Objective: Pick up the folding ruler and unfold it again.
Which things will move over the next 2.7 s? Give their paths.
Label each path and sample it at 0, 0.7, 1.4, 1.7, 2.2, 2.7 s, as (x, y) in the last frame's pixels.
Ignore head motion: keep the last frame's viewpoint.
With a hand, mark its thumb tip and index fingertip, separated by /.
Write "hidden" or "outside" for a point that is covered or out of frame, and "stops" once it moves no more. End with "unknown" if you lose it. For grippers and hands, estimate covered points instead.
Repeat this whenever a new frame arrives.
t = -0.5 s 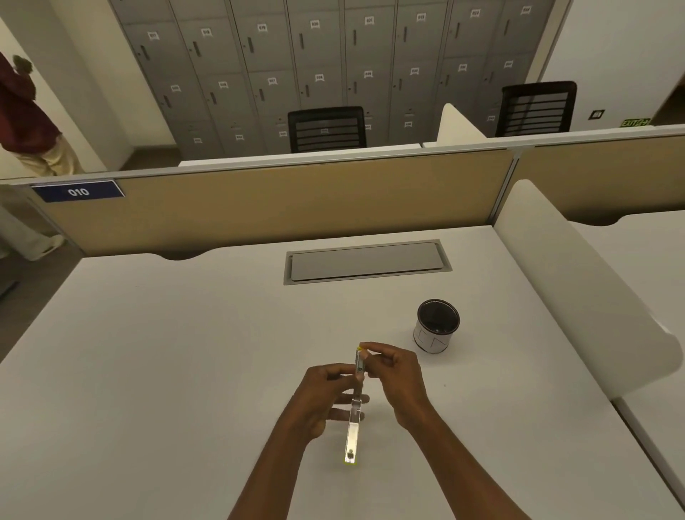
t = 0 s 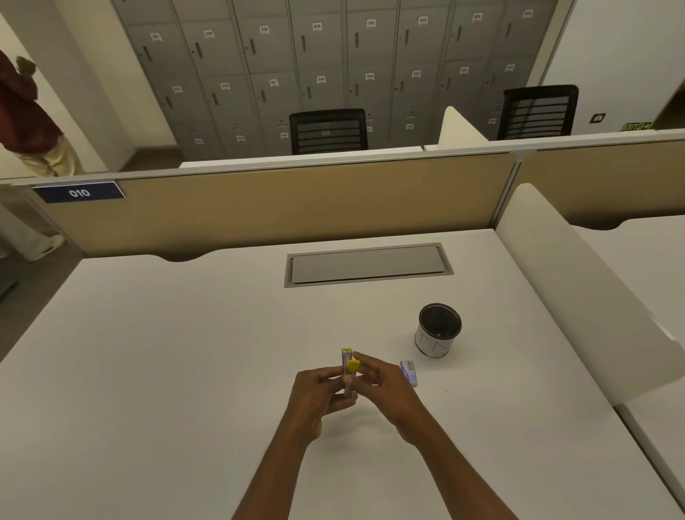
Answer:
yellow and silver folding ruler (stapler-like metal tool): (349, 372) (353, 368) (355, 377) (355, 378) (360, 377) (364, 378)
left hand: (350, 379)/(355, 369) (347, 370)/(358, 366) (355, 372)/(360, 368) (354, 373)/(361, 371) (353, 381)/(363, 378) (357, 403)/(368, 387)
right hand: (346, 376)/(346, 352) (348, 363)/(351, 344) (354, 351)/(351, 357) (352, 353)/(353, 356) (356, 362)/(369, 357) (363, 361)/(374, 367)

